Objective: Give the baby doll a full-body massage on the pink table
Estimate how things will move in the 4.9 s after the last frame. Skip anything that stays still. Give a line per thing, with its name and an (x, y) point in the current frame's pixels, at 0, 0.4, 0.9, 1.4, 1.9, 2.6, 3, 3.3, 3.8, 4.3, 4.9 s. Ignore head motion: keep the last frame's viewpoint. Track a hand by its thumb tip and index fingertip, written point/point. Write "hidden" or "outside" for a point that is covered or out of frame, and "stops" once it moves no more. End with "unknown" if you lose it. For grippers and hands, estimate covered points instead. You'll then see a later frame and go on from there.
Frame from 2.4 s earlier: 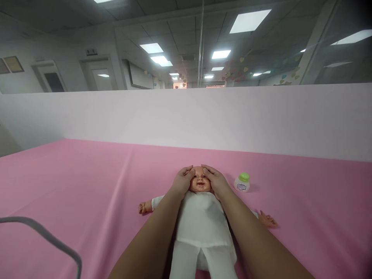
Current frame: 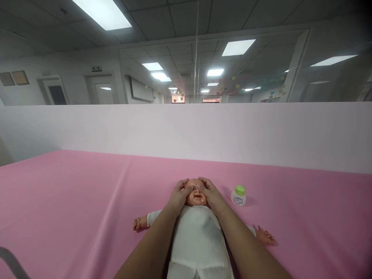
left hand: (193, 186)/(190, 180) (193, 184)/(190, 181) (189, 185)/(189, 181) (194, 183)/(190, 182) (189, 184)/(190, 182) (194, 185)/(190, 182) (191, 185)/(189, 182) (190, 186)/(189, 182) (190, 186)/(188, 181) (191, 207)/(190, 198) (199, 204)/(191, 183)
right hand: (198, 185)/(199, 179) (200, 183)/(199, 179) (201, 185)/(199, 178) (199, 183)/(198, 179) (202, 186)/(200, 179) (197, 184)/(198, 179) (201, 184)/(199, 179) (202, 188)/(200, 179) (202, 186)/(201, 179) (204, 202)/(204, 188) (197, 205)/(202, 180)

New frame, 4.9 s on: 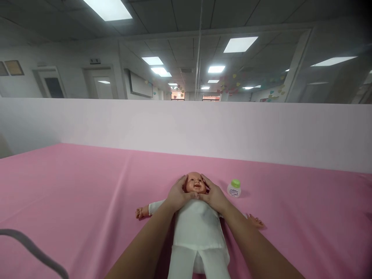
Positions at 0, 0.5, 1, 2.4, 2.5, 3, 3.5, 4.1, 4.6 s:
right hand: (196, 194)/(201, 172) (197, 191)/(201, 173) (202, 185)/(201, 174) (203, 187)/(201, 176) (200, 190)/(201, 175) (197, 193)/(200, 176) (203, 186)/(201, 178) (196, 193)/(201, 176) (201, 186)/(200, 179)

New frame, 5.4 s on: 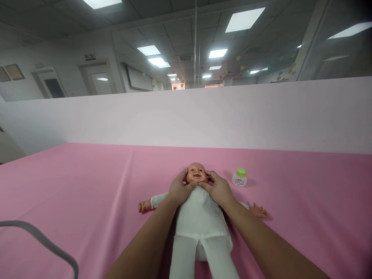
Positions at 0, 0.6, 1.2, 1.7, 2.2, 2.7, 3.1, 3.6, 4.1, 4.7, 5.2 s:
left hand: (196, 183)/(187, 169) (193, 181)/(186, 169) (197, 182)/(188, 169) (191, 178)/(187, 169) (196, 181)/(188, 170) (195, 181)/(187, 170) (189, 175)/(189, 171) (183, 176)/(185, 183) (186, 179)/(187, 184) (194, 174)/(197, 177) (234, 161)/(236, 172)
right hand: (199, 183)/(203, 172) (206, 176)/(203, 171) (200, 182)/(203, 171) (205, 179)/(204, 169) (200, 182)/(204, 168) (202, 182)/(202, 170) (206, 177)/(203, 172) (205, 179)/(203, 174) (204, 181)/(203, 173) (216, 171)/(214, 166) (247, 166)/(240, 160)

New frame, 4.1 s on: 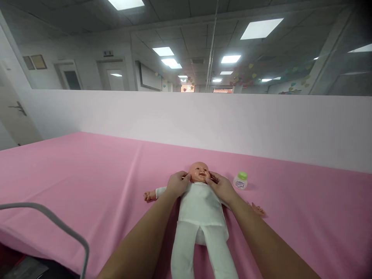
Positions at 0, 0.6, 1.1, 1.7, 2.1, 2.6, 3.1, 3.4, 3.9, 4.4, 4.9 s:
left hand: (190, 175)/(190, 180) (199, 170)/(201, 173) (236, 163)/(237, 174) (232, 169)/(244, 180) (232, 168)/(244, 177) (234, 167)/(245, 174) (217, 159)/(229, 165) (187, 171)/(199, 176) (170, 172)/(188, 174) (166, 170)/(183, 171) (173, 172)/(194, 174)
right hand: (206, 178)/(206, 172) (219, 170)/(217, 166) (248, 169)/(242, 164) (242, 175)/(238, 168) (242, 171)/(239, 163) (238, 178)/(236, 168) (218, 180)/(213, 169) (191, 206)/(188, 182) (162, 232)/(169, 189) (171, 218)/(175, 187) (167, 219)/(174, 185)

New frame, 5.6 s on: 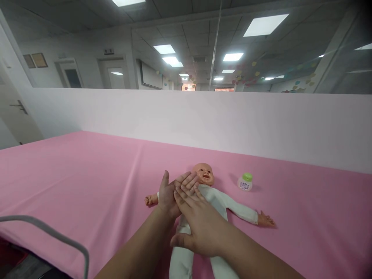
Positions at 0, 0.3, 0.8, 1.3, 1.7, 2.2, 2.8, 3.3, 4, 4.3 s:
left hand: (169, 171)/(190, 173) (175, 172)/(197, 175) (169, 172)/(190, 174) (167, 171)/(191, 174) (170, 173)/(192, 175) (166, 170)/(189, 173) (173, 173)/(195, 176) (163, 168)/(184, 170) (190, 175)/(202, 181) (201, 213)/(207, 209)
right hand: (169, 241)/(173, 192) (176, 221)/(182, 184) (169, 240)/(172, 196) (177, 216)/(184, 185) (168, 236)/(175, 193) (175, 224)/(180, 188) (170, 231)/(177, 189) (171, 239)/(177, 190) (181, 216)/(184, 184) (208, 244)/(197, 206)

